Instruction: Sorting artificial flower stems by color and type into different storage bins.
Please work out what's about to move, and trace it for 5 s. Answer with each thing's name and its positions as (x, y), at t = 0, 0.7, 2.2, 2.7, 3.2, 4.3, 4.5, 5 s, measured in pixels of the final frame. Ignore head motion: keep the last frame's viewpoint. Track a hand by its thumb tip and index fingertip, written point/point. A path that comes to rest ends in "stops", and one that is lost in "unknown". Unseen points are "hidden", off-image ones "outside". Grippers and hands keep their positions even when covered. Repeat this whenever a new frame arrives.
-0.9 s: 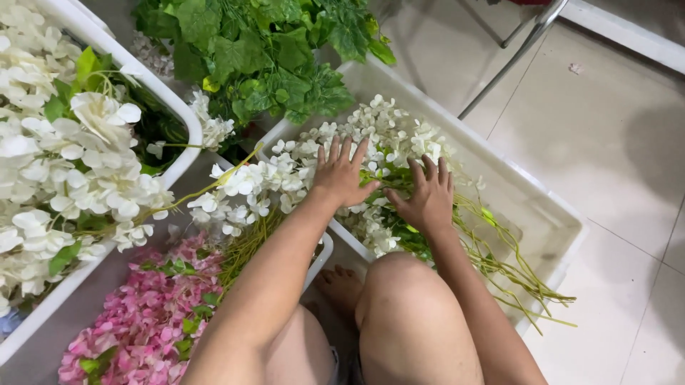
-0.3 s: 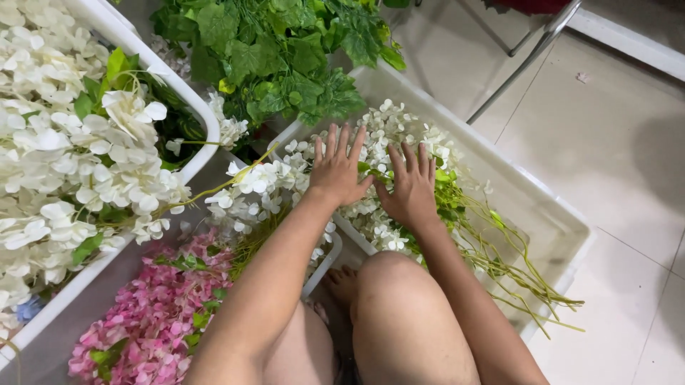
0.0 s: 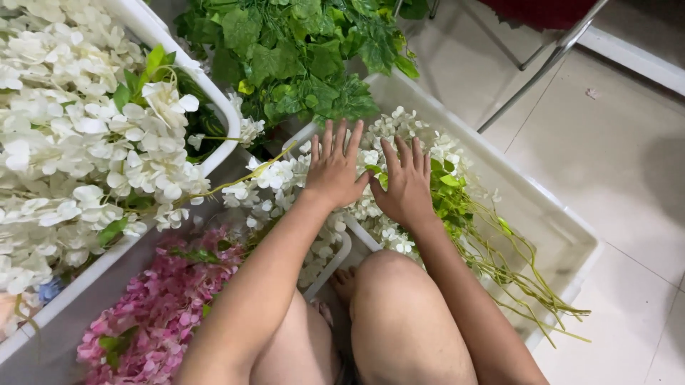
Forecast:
white wisteria stem with green leaves: (158, 158) (158, 158) (193, 144) (183, 142) (175, 145) (177, 153) (177, 151) (171, 156)
left hand: (368, 173)/(357, 122) (344, 177)/(345, 133) (311, 155)/(310, 168) (292, 152)/(293, 152) (271, 159)/(270, 145) (276, 149)/(278, 155) stops
right hand: (371, 180)/(383, 140) (344, 189)/(345, 158) (331, 180)/(330, 162) (311, 166)/(309, 161) (290, 171)/(292, 157) (288, 170)/(291, 171) (291, 170)/(289, 167) (304, 159)/(300, 163)

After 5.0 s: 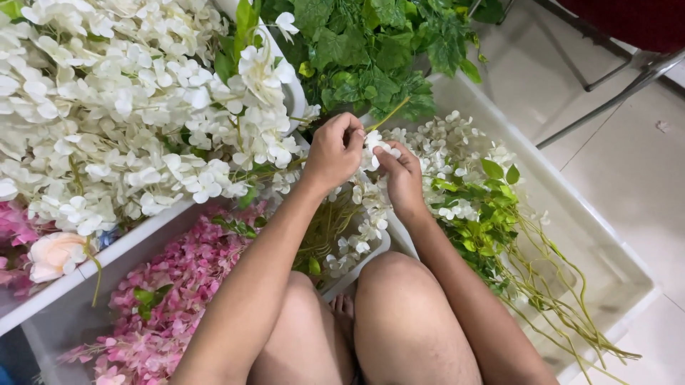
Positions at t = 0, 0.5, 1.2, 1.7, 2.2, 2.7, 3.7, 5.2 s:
white wisteria stem with green leaves: (257, 128) (256, 125) (217, 137) (243, 128) (245, 128) (229, 147) (184, 141) (171, 137)
left hand: (359, 134)/(360, 138) (359, 136)/(358, 140) (324, 117)/(324, 119) (348, 140)/(346, 138) (347, 154)/(345, 145) (306, 167)/(302, 158) (214, 188)/(195, 165) (166, 231)/(125, 167)
right hand: (380, 148)/(375, 152) (371, 149)/(366, 154) (377, 165)/(372, 167) (384, 155)/(389, 146) (354, 166)/(361, 128) (317, 165)/(311, 152) (232, 190)/(197, 153) (198, 204)/(186, 176)

